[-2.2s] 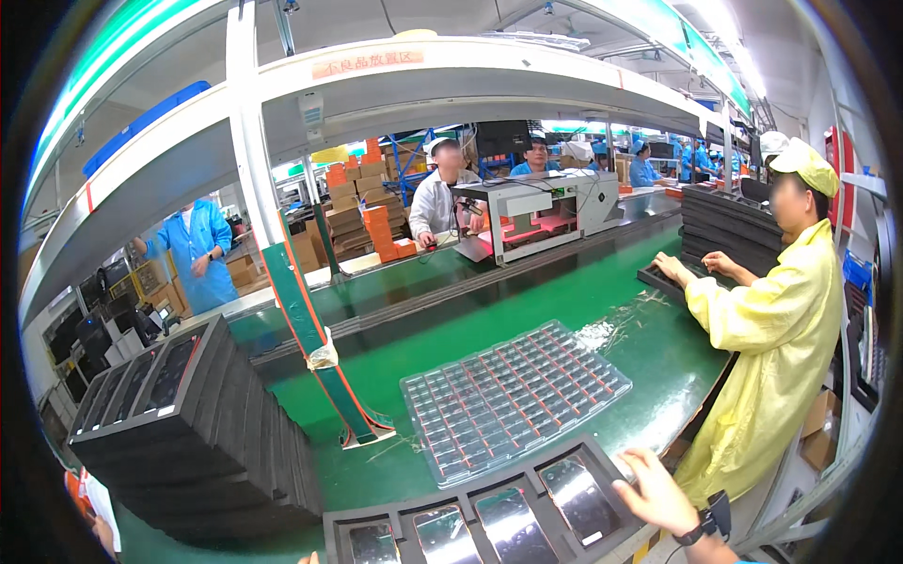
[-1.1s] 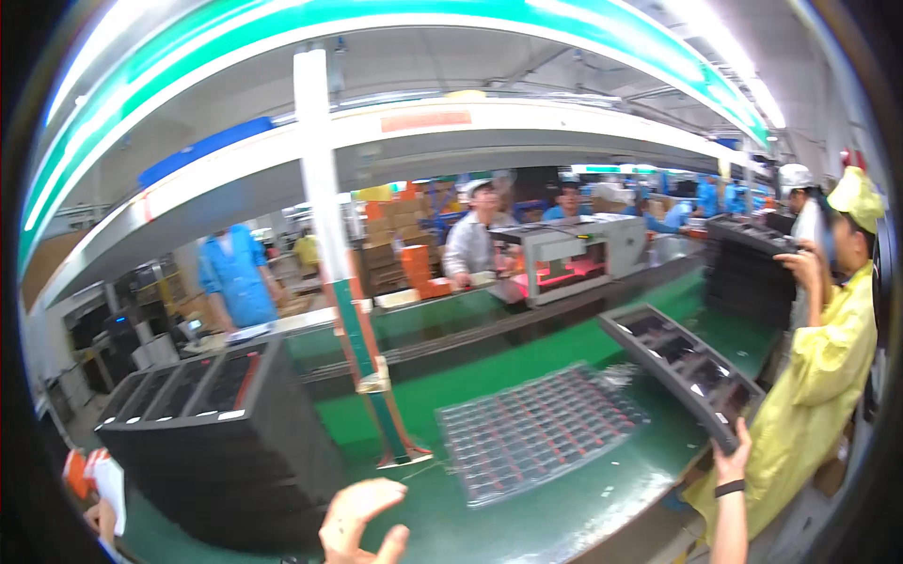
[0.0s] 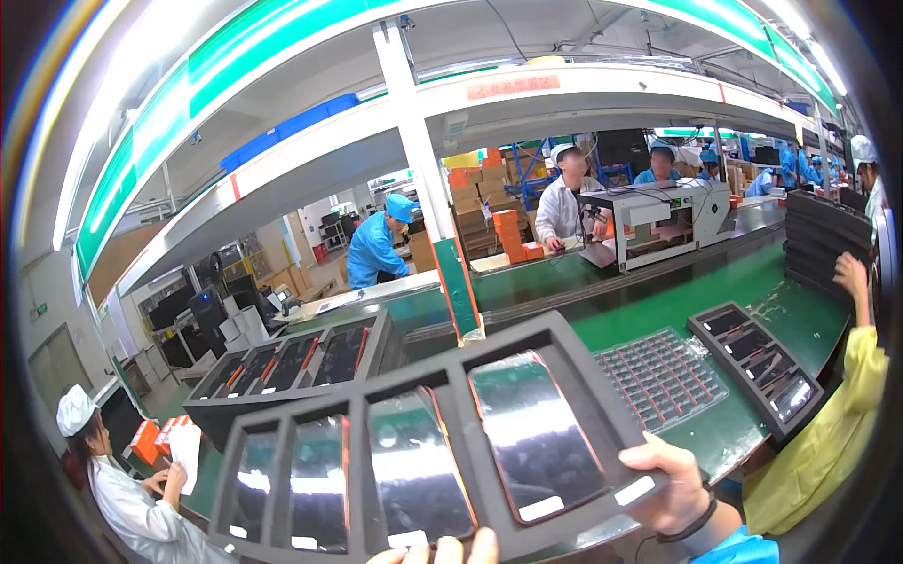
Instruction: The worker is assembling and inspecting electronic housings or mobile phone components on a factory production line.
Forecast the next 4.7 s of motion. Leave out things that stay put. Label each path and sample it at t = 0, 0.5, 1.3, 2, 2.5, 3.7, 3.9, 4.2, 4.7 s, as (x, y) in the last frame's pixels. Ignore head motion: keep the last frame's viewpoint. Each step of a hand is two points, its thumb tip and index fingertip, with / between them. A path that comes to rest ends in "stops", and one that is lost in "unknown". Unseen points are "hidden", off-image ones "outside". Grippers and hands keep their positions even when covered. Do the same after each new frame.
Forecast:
black foam tray: (430, 458) (537, 536) (550, 529) (555, 529) (554, 522) (568, 516) stops
bunch of orange-edged phones: (416, 462) (537, 536) (557, 526) (559, 527) (559, 520) (570, 514) stops
left hand: (462, 546)/(487, 534) outside outside outside outside outside stops
right hand: (636, 453)/(590, 441) (676, 532)/(678, 516) (811, 481)/(823, 441) (801, 489)/(815, 448) (791, 481)/(806, 441) (777, 474)/(794, 432) (774, 475)/(791, 434) stops

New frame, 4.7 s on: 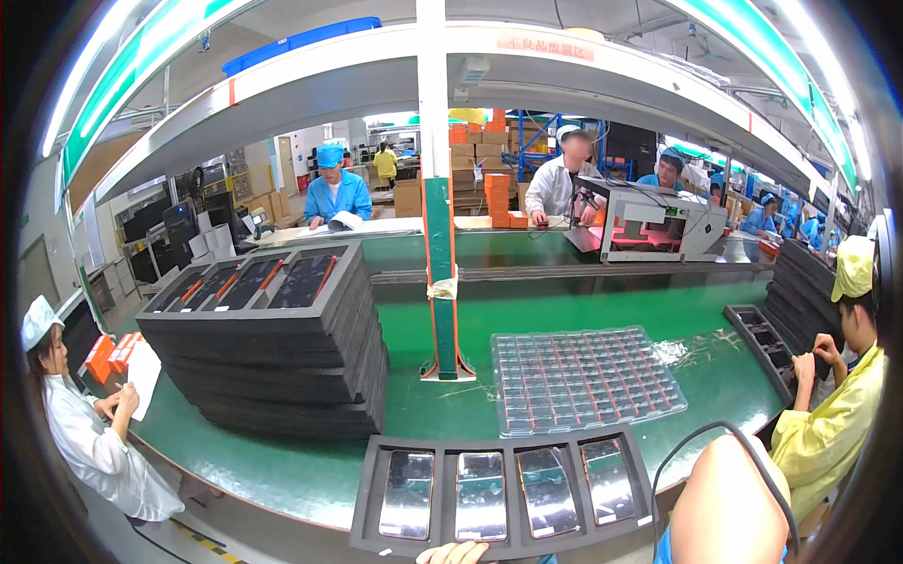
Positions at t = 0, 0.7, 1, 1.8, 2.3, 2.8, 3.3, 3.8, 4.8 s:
bunch of orange-edged phones: (511, 491) (511, 492) (505, 491) (509, 489) (526, 489) (512, 493) (513, 490) (515, 473) (576, 489)
left hand: (489, 562)/(482, 547) outside/(473, 550) (395, 522)/(388, 489) (416, 487)/(394, 453) (482, 504)/(450, 465) (478, 505)/(453, 466) (494, 515)/(480, 483) (499, 487)/(504, 475) (552, 515)/(564, 473)
right hand: (723, 495)/(750, 459) (736, 515)/(769, 481) (700, 551)/(727, 527) (600, 482)/(628, 442) (576, 490)/(591, 468) (543, 495)/(562, 467) (543, 495)/(565, 456) (521, 499)/(542, 461) (618, 494)/(612, 468)

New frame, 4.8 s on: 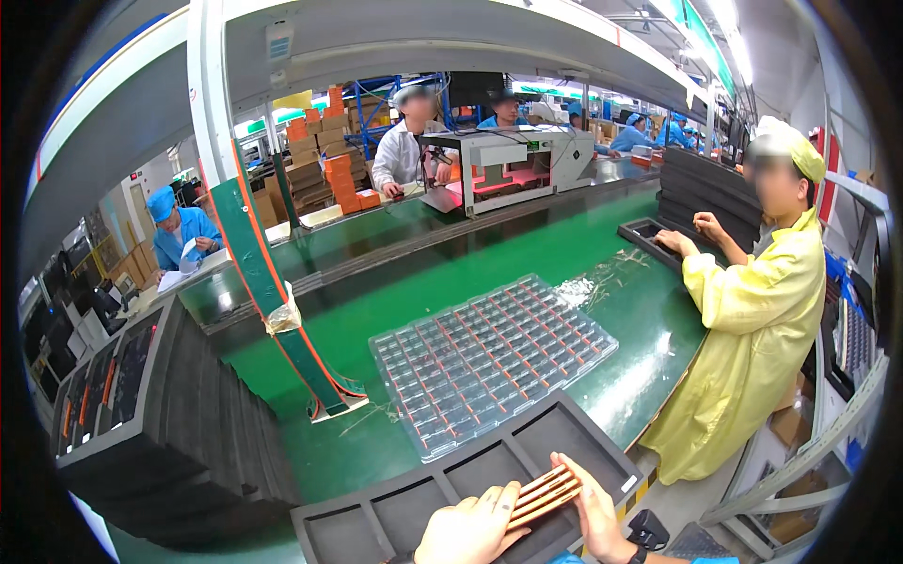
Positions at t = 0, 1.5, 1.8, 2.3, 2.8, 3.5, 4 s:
right hand: (587, 485)/(565, 454) (457, 333)/(448, 330) (457, 321)/(447, 317) (451, 329)/(445, 327) (467, 328)/(460, 324) (539, 395)/(532, 391) (532, 402)/(527, 396)

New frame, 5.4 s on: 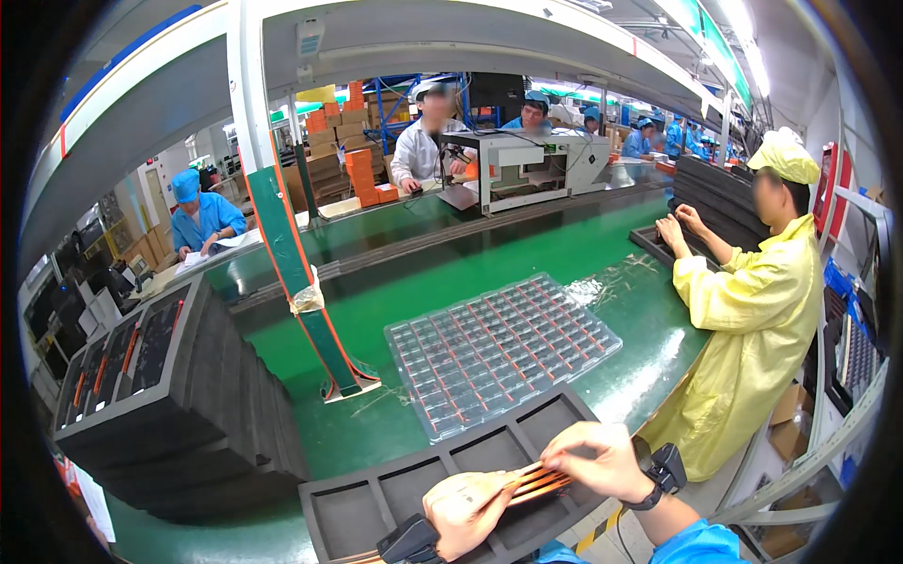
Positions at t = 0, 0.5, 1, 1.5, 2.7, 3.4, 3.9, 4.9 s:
right hand: (551, 460)/(547, 453) (558, 454)/(555, 448) (554, 479)/(550, 454) (567, 438)/(566, 431) (534, 488)/(536, 470) (567, 460)/(572, 456) (559, 490)/(562, 472) (562, 475)/(568, 464)

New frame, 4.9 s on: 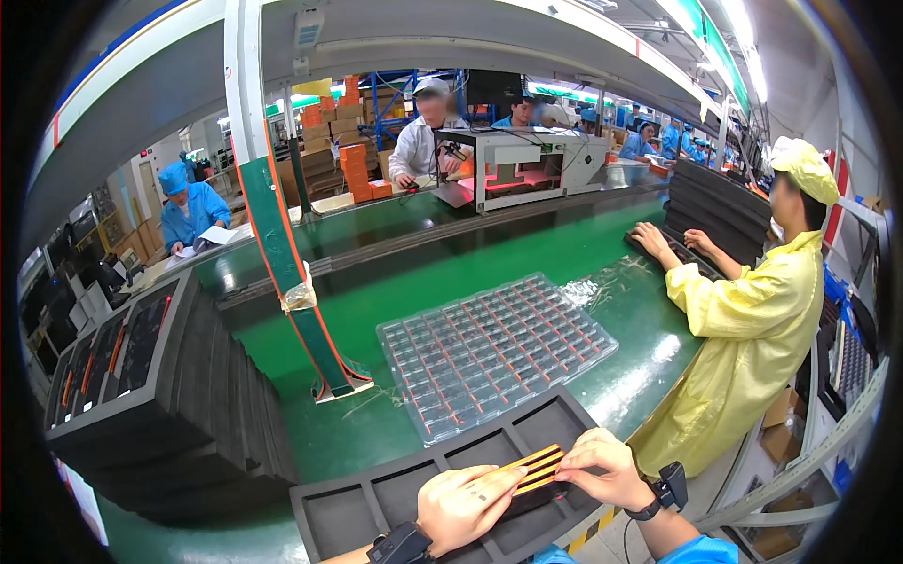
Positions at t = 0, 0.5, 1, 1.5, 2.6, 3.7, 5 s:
black foam tray: (457, 486) (457, 486) (457, 486) (457, 486) (457, 486) (644, 318) (687, 263)
black foam tray: (114, 355) (114, 355) (114, 355) (114, 355) (114, 355) (114, 355) (335, 513)
bunch of orange-edged phones: (525, 475) (523, 479) (480, 475) (448, 514) (471, 507) (646, 318) (687, 263)
bunch of orange-edged phones: (110, 355) (110, 355) (110, 355) (110, 355) (110, 355) (110, 355) (332, 504)
left hand: (513, 488)/(521, 473) (524, 494)/(526, 453) (489, 481)/(476, 464) (420, 524)/(417, 512) (362, 550)/(335, 532) (529, 380)/(552, 335) outside
right hand: (559, 479)/(565, 468) (546, 500)/(556, 478) (534, 492)/(546, 449) (478, 516)/(480, 467) (575, 468)/(574, 424) (717, 422)/(708, 421) (559, 509)/(514, 409)

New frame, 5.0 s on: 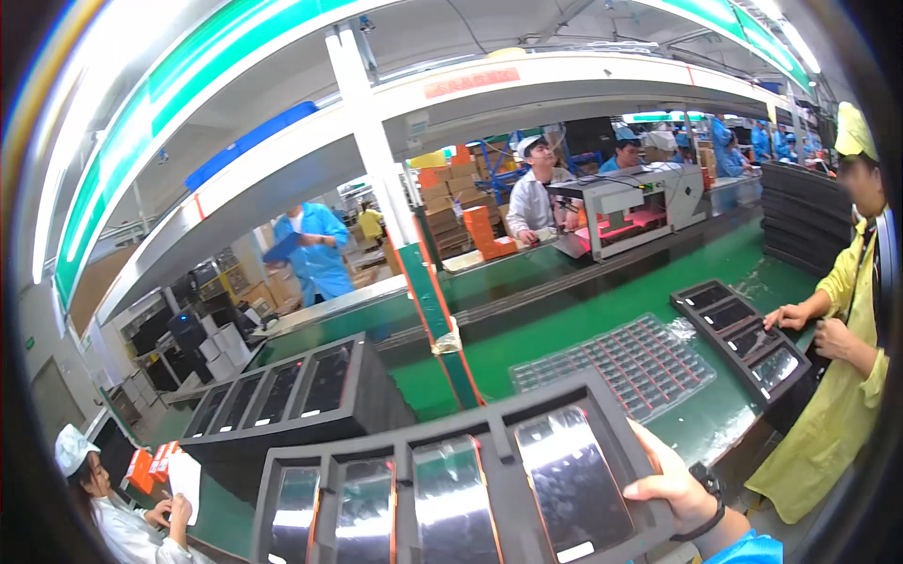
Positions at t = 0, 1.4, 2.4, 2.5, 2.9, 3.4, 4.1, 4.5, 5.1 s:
black foam tray: (459, 501) (585, 493) stops
bunch of orange-edged phones: (454, 505) (584, 505) (572, 492) (573, 494) (569, 494) (559, 491) (604, 501) stops
left hand: outside (498, 530)/(489, 501) (551, 524)/(520, 488) (551, 523)/(524, 490) (544, 504)/(553, 497) (578, 501)/(550, 465) (591, 519)/(597, 478) stops
right hand: (628, 496)/(609, 421) (677, 467)/(681, 438) (608, 492)/(616, 462) (606, 494)/(615, 459) (589, 502)/(601, 457) (634, 481)/(631, 454) (638, 485)/(631, 458) (647, 410)/(642, 397) (640, 408)/(640, 403)

